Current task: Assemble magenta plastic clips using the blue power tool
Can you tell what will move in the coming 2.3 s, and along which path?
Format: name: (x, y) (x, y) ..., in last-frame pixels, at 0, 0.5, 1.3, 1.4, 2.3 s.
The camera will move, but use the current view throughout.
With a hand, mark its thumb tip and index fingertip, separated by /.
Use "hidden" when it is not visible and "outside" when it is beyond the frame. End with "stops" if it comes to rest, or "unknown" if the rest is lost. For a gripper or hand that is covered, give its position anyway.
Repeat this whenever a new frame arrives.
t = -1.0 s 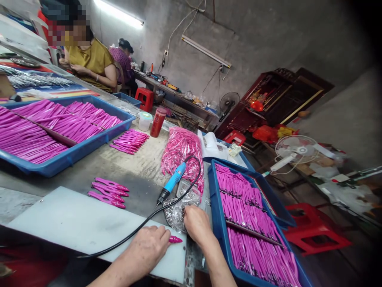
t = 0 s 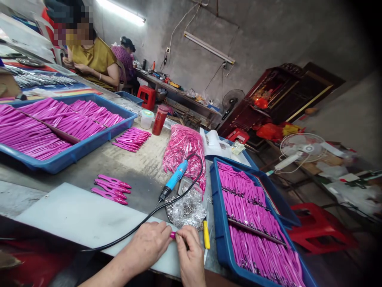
right hand: (180, 236)/(176, 238) (181, 241)/(176, 244) (181, 238)/(176, 245) (181, 238)/(176, 245) (177, 235)/(181, 245)

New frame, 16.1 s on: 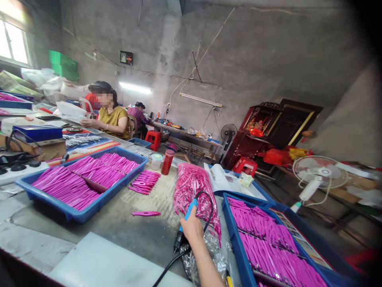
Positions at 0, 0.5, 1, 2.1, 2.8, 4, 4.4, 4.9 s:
blue electric screwdriver: (187, 219) (205, 220) (213, 229) (218, 230) stops
right hand: (185, 217)/(195, 206) (205, 213)/(203, 215) (211, 226)/(206, 221) (215, 230)/(210, 224) stops

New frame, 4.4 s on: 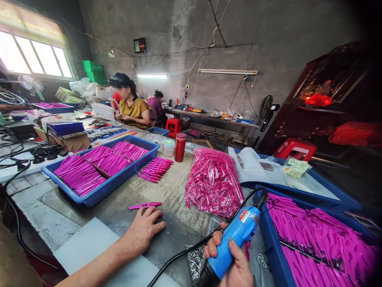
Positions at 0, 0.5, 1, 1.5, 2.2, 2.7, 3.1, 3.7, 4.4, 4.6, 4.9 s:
magenta plastic clip: (145, 206) (145, 206) (140, 206) (152, 205) (156, 207) (161, 210) stops
left hand: (157, 226)/(164, 225) (156, 219)/(165, 218) (157, 217)/(163, 217) (149, 205)/(155, 205) (154, 208)/(154, 213) (159, 212)/(158, 217) stops

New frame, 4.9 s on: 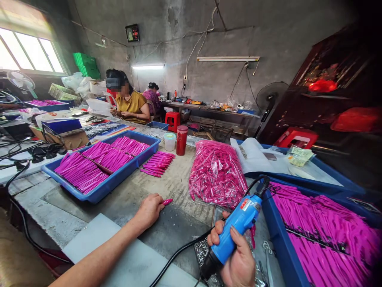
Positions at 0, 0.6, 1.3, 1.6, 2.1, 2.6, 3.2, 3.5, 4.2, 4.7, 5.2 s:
blue electric screwdriver: (236, 229) (236, 228) (236, 228) (237, 228) (237, 229) (230, 202) (212, 178) (219, 179) (184, 172) stops
right hand: (232, 226)/(226, 217) (234, 226)/(227, 216) (235, 226)/(227, 216) (237, 226)/(228, 215) (236, 226)/(227, 215) (218, 202)/(219, 193) (205, 170)/(209, 175) (207, 174)/(214, 175) (170, 175)/(181, 169) (170, 176)/(180, 169) (168, 177)/(177, 171)

